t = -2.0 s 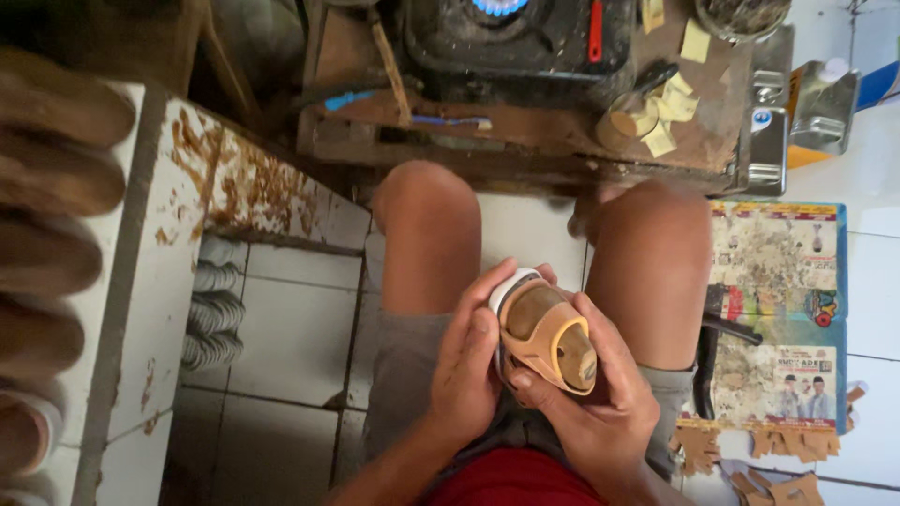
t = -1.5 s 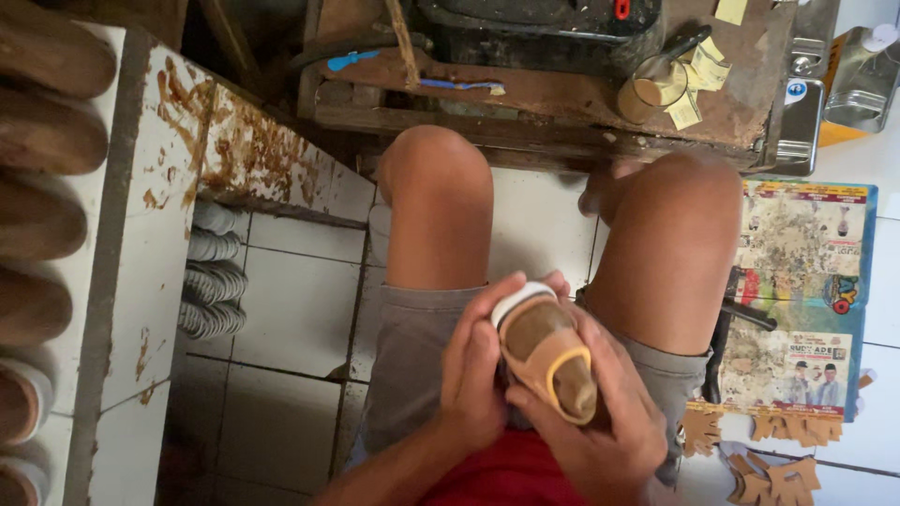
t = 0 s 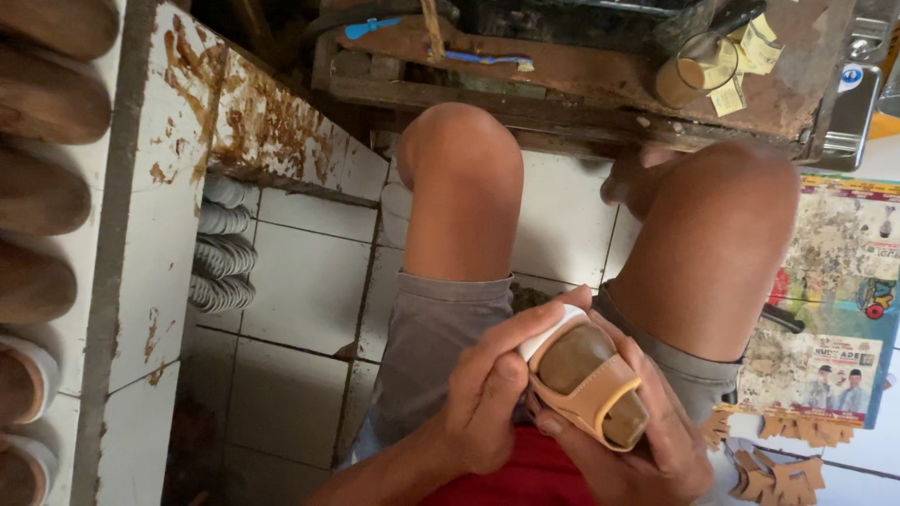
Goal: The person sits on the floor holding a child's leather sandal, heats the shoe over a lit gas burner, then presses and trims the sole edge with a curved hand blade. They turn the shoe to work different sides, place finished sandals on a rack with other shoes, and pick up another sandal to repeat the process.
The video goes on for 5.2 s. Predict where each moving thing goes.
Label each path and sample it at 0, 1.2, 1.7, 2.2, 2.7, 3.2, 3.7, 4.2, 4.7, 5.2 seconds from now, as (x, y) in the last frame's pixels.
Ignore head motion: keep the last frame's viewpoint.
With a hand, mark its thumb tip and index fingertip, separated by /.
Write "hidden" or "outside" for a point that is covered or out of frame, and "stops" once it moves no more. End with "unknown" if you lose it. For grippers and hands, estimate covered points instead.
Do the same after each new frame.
tan leather sandal on a shoe last: (589, 382) (598, 470) (565, 440) (564, 448) (560, 359) (630, 177) (615, 198) (579, 329) (588, 382) (601, 364)
white rubber sole: (550, 336) (586, 404) (562, 384) (561, 397) (601, 343) (642, 205) (625, 223) (631, 324) (620, 344) (639, 347)
left hand: (510, 358)/(554, 306) (554, 409)/(601, 396) (518, 388)/(554, 379) (515, 400)/(552, 397) (557, 349)/(564, 247) (640, 225)/(658, 131) (650, 219)/(651, 156) (583, 336)/(572, 237) (570, 369)/(596, 309) (604, 374)/(619, 297)
right hand: (541, 414)/(597, 328) (627, 481)/(639, 418) (579, 454)/(608, 391) (572, 458)/(609, 401) (553, 449)/(548, 362) (666, 230)/(718, 177) (648, 252)/(684, 218) (564, 417)/(607, 316) (637, 386)/(645, 324) (655, 377)/(648, 329)

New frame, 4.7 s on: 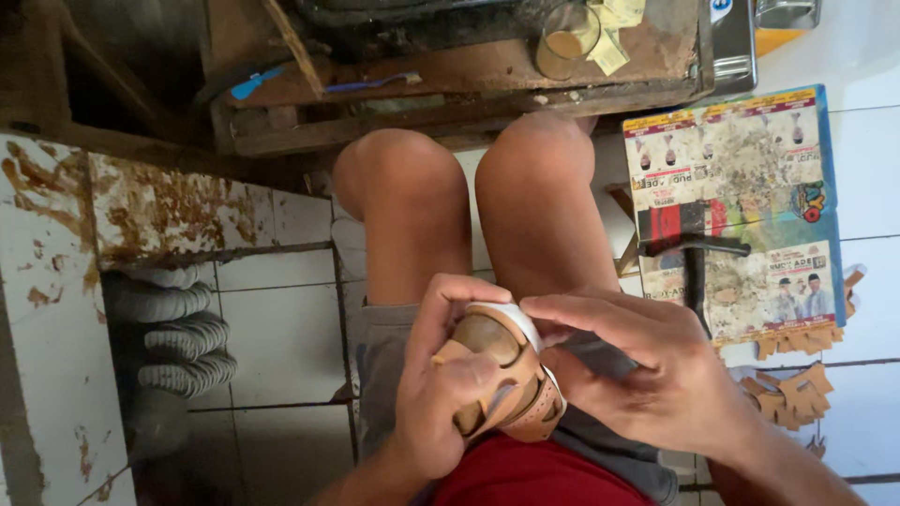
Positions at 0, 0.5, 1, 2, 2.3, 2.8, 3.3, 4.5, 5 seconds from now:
tan leather sandal on a shoe last: (503, 374) (506, 355) (570, 353) (492, 308) (495, 307) (493, 306) (502, 303) (525, 341) (501, 335)
white rubber sole: (525, 329) (544, 327) (562, 306) (532, 301) (534, 299) (529, 287) (537, 279) (539, 313) (542, 324)
black cobbler's hammer with curved blade end: (695, 259) (695, 259) (695, 259) (648, 273) (658, 306) (667, 363) (671, 368) (675, 285) (645, 261)
left hand: (480, 368)/(500, 301) (511, 364)/(508, 286) (624, 431)/(574, 276) (485, 295)/(508, 252) (473, 291)/(504, 246) (463, 272)/(488, 229) (445, 246)/(473, 216) (547, 377)/(531, 311) (504, 319)/(516, 296)
right hand: (560, 362)/(543, 303) (575, 348)/(550, 306) (682, 278)/(716, 236) (589, 302)/(555, 283) (602, 333)/(570, 313) (605, 366)/(578, 337) (641, 381)/(589, 346) (624, 333)/(582, 319) (591, 291)/(550, 274)

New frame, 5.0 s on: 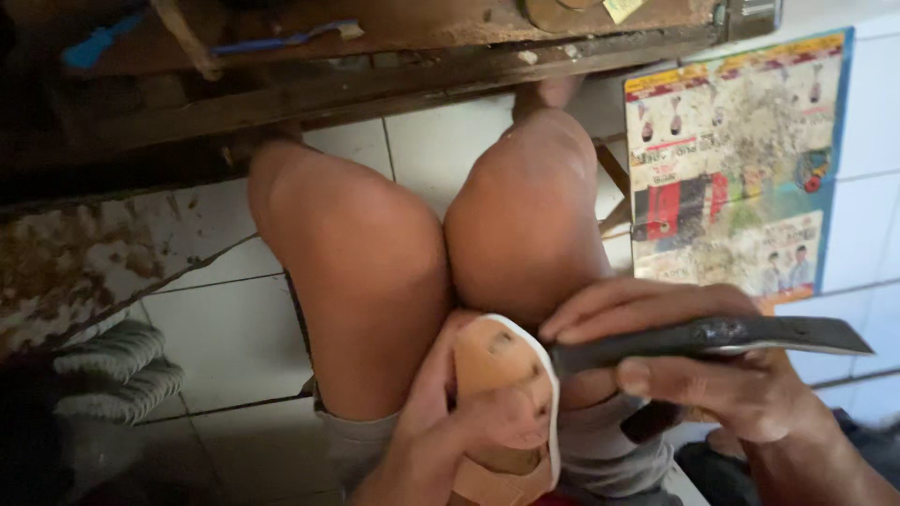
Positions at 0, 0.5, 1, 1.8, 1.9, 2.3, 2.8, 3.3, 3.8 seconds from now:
tan leather sandal on a shoe last: (502, 410) (503, 408) (501, 400) (489, 386) (488, 385) (488, 379) (490, 386) (495, 381) (496, 398)
white rubber sole: (553, 394) (553, 388) (551, 384) (536, 340) (536, 339) (538, 333) (539, 346) (545, 347) (546, 377)
black cobbler's hammer with curved blade end: (699, 339) (711, 421) (706, 417) (697, 467) (702, 462) (705, 404) (706, 423) (705, 401) (709, 397)
left hand: (508, 400)/(512, 343) (500, 377)/(506, 326) (492, 353)/(506, 317) (501, 367)/(495, 313) (508, 368)/(499, 318) (503, 348)/(501, 309) (492, 354)/(492, 303) (516, 373)/(495, 303) (497, 360)/(502, 312)
right hand: (630, 385)/(567, 344) (631, 438)/(600, 392) (651, 442)/(603, 405) (590, 453)/(573, 398) (594, 461)/(569, 405) (594, 422)/(569, 385) (609, 422)/(591, 379) (604, 389)/(574, 341) (617, 404)/(577, 371)

